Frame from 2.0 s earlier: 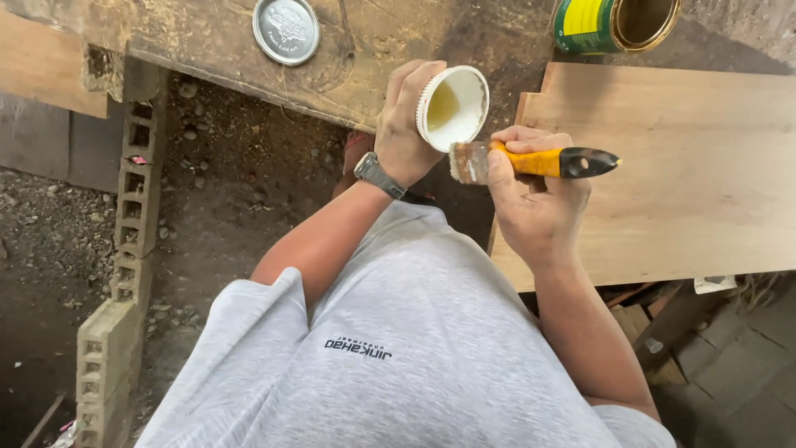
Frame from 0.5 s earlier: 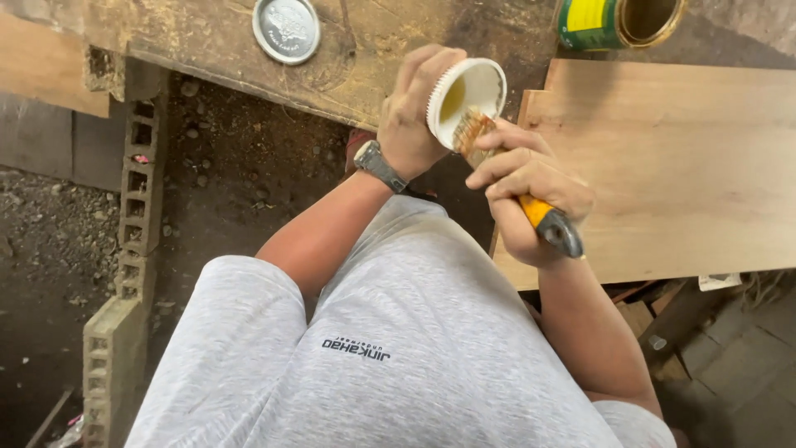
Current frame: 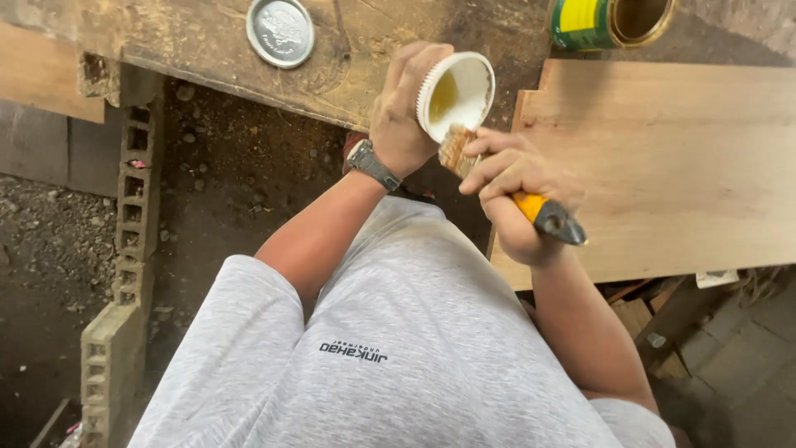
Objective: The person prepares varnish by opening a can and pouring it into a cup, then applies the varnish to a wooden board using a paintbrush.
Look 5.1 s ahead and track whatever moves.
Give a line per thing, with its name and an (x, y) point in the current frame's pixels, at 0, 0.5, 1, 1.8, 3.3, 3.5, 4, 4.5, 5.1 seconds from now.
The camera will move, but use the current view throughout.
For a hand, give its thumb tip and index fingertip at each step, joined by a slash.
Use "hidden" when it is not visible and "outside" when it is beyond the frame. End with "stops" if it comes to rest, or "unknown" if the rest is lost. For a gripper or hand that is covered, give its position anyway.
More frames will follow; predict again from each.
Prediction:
white plastic cup: (454, 97) (451, 95) (448, 97) (413, 43) (403, 45) stops
paintbrush with yellow and black handle: (512, 189) (582, 138) (549, 174) (584, 197) (700, 303) (734, 291) (713, 264) (704, 284) (701, 303)
left hand: (460, 100)/(445, 50) (457, 109)/(439, 48) (457, 111)/(439, 53) (434, 66)/(400, 11) (408, 280)/(373, 283) (575, 275)/(558, 242) (635, 119)/(626, 72) (716, 128)/(730, 75) (566, 124)/(547, 105)
right hand: (484, 179)/(488, 207) (610, 137)/(597, 122) (538, 164)/(545, 163) (617, 180)/(594, 182) (717, 305)/(707, 304) (746, 291)/(736, 290) (722, 260)/(717, 261) (708, 280)/(697, 276) (705, 298)/(698, 295)

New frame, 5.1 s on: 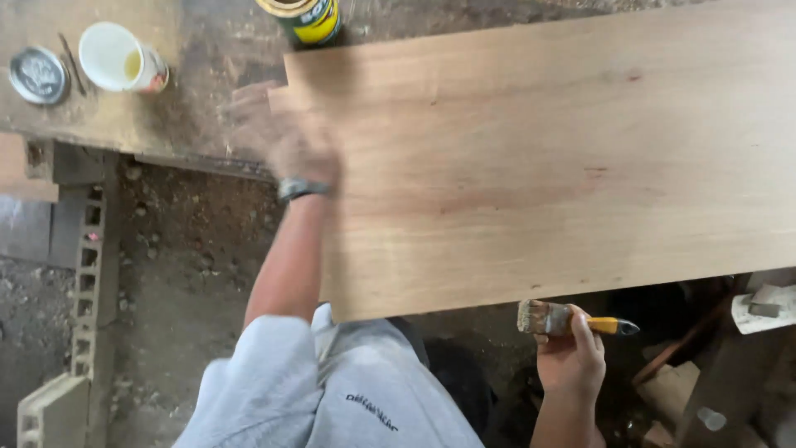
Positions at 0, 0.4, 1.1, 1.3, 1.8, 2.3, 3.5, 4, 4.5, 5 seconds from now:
paintbrush with yellow and black handle: (576, 321) (566, 320) (631, 371) (632, 373) (609, 377) (712, 295) outside outside (764, 279) (651, 196)
green and yellow varnish can: (302, 17) (302, 17) (302, 17) (302, 17) (302, 17) (302, 17) (302, 17) (302, 17) (319, 32) (306, 14)
left hand: (330, 121)/(279, 101) (463, 309)/(478, 277) (492, 382)/(519, 371) (401, 313)/(412, 273) (438, 278)/(440, 240) (343, 105)/(287, 96) (623, 374)/(665, 349) (364, 158)/(316, 152) (350, 31)/(265, 14) (341, 29)/outside
right hand: (579, 313)/(571, 311) (568, 312)/(564, 310) (629, 360)/(621, 356) (635, 370)/(628, 369) (618, 369)/(615, 368) (708, 287)/(699, 288) outside outside (766, 268)/(753, 272) (631, 195)/(632, 190)

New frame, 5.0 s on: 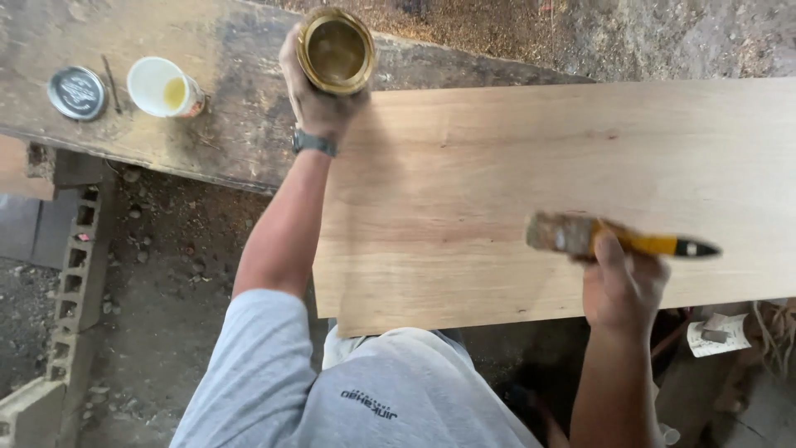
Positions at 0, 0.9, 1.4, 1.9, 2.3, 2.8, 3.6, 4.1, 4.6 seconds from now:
paintbrush with yellow and black handle: (618, 240) (399, 207) (384, 232) (418, 156) (525, 112) (507, 115) (362, 100) (368, 105) (367, 116)
green and yellow varnish can: (336, 53) (334, 234) (343, 243) (288, 234) (244, 252) (245, 233) (210, 222) (219, 224) (222, 226)
left hand: (367, 71)/(296, 30) (339, 267)/(292, 215) (352, 279)/(306, 225) (303, 267)/(252, 205) (269, 276)/(214, 217) (267, 258)/(216, 193) (229, 244)/(172, 188) (241, 247)/(182, 189) (245, 249)/(186, 193)
right hand: (603, 239)/(603, 234) (376, 212)/(386, 209) (369, 249)/(363, 232) (399, 167)/(407, 155) (495, 99)/(506, 103) (491, 106)/(498, 104) (352, 97)/(359, 90) (363, 98)/(368, 92) (374, 115)/(373, 104)

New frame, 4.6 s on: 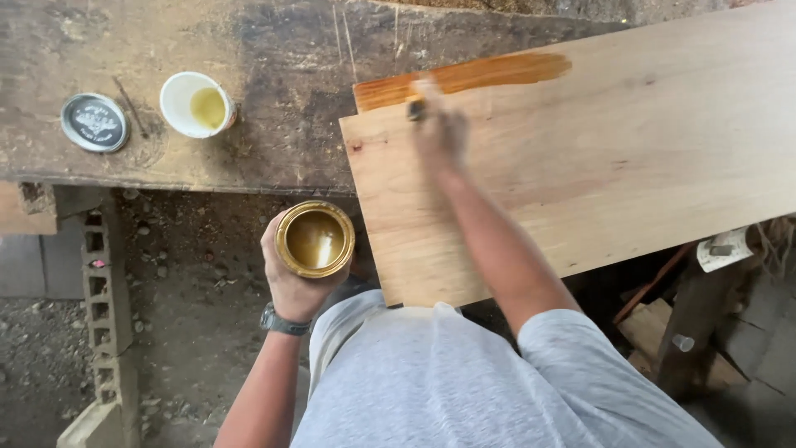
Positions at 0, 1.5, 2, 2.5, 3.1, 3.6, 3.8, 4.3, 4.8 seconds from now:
paintbrush with yellow and black handle: (420, 98) (528, 55) (511, 62) (531, 72) (490, 203) (496, 196) (534, 166) (563, 92) (413, 127)
green and yellow varnish can: (315, 240) (360, 234) (415, 237) (424, 234) (470, 214) (471, 213) (467, 217) (438, 228) (412, 243)
left hand: (347, 260)/(283, 216) (391, 247)/(336, 209) (442, 249)/(393, 208) (450, 249)/(400, 212) (481, 237)/(451, 192) (478, 235)/(451, 190) (478, 239)/(446, 192) (456, 253)/(414, 205) (440, 257)/(388, 219)
right hand: (428, 96)/(427, 85) (532, 52)/(531, 51) (518, 59)/(519, 50) (535, 82)/(534, 63) (485, 212)/(483, 201) (482, 206)/(485, 192) (518, 174)/(518, 165) (563, 83)/(557, 87) (424, 127)/(423, 126)

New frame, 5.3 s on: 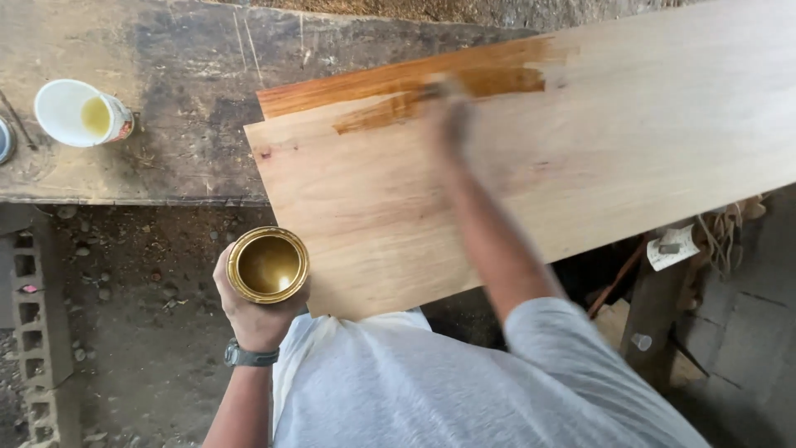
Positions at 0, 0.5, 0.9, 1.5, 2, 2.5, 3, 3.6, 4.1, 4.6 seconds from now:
paintbrush with yellow and black handle: (435, 90) (534, 68) (380, 103) (298, 114) (315, 124) (268, 136) (278, 128) (286, 120) (305, 110) (272, 165)
green and yellow varnish can: (269, 265) (250, 276) (224, 289) (173, 298) (165, 301) (158, 300) (147, 296) stops
left hand: (307, 280)/(233, 244) (292, 291)/(212, 258) (265, 302)/(183, 271) (212, 318)/(130, 284) (204, 315)/(123, 279) (197, 316)/(116, 277) (187, 317)/(107, 280) stops
right hand: (427, 96)/(435, 94) (515, 75)/(518, 78) (370, 104)/(374, 96) (288, 115)/(291, 106) (306, 122)/(307, 114) (248, 133)/(250, 125) (270, 130)/(273, 121) (275, 122)/(276, 113) (306, 109)/(305, 98) (274, 165)/(275, 166)

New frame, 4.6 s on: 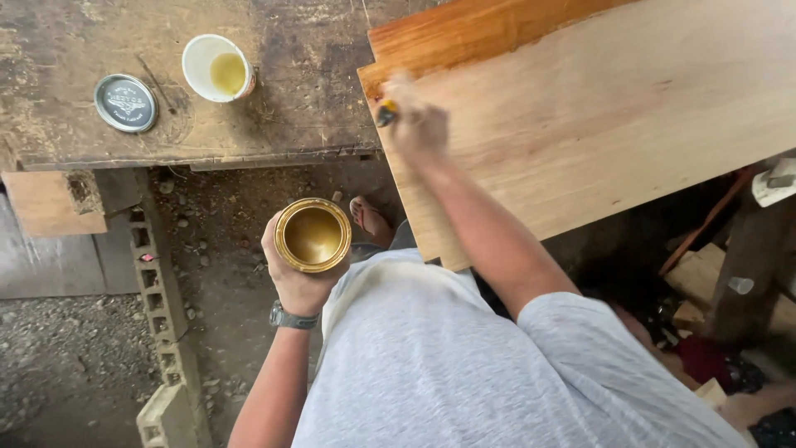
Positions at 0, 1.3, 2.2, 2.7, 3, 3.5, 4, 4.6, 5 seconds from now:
paintbrush with yellow and black handle: (392, 102) (435, 164) (469, 94) (386, 133) (553, 57) (417, 94) (413, 91) (574, 38) (399, 83)
green and yellow varnish can: (312, 235) (366, 216) (390, 190) (355, 217) (327, 230) (323, 237) (324, 239) (324, 241) (340, 233)
left hand: (346, 251)/(280, 216) (387, 236)/(334, 194) (412, 213)/(362, 169) (382, 236)/(324, 197) (358, 250)/(294, 215) (351, 252)/(289, 219) (352, 255)/(291, 220) (355, 258)/(291, 221) (368, 250)/(309, 209)
right hand: (393, 103)/(394, 103) (402, 180)/(412, 157) (465, 88)/(469, 84) (400, 134)/(388, 129) (528, 60)/(531, 60) (405, 93)/(406, 87) (403, 90)/(405, 84) (553, 44)/(559, 35) (392, 87)/(394, 79)

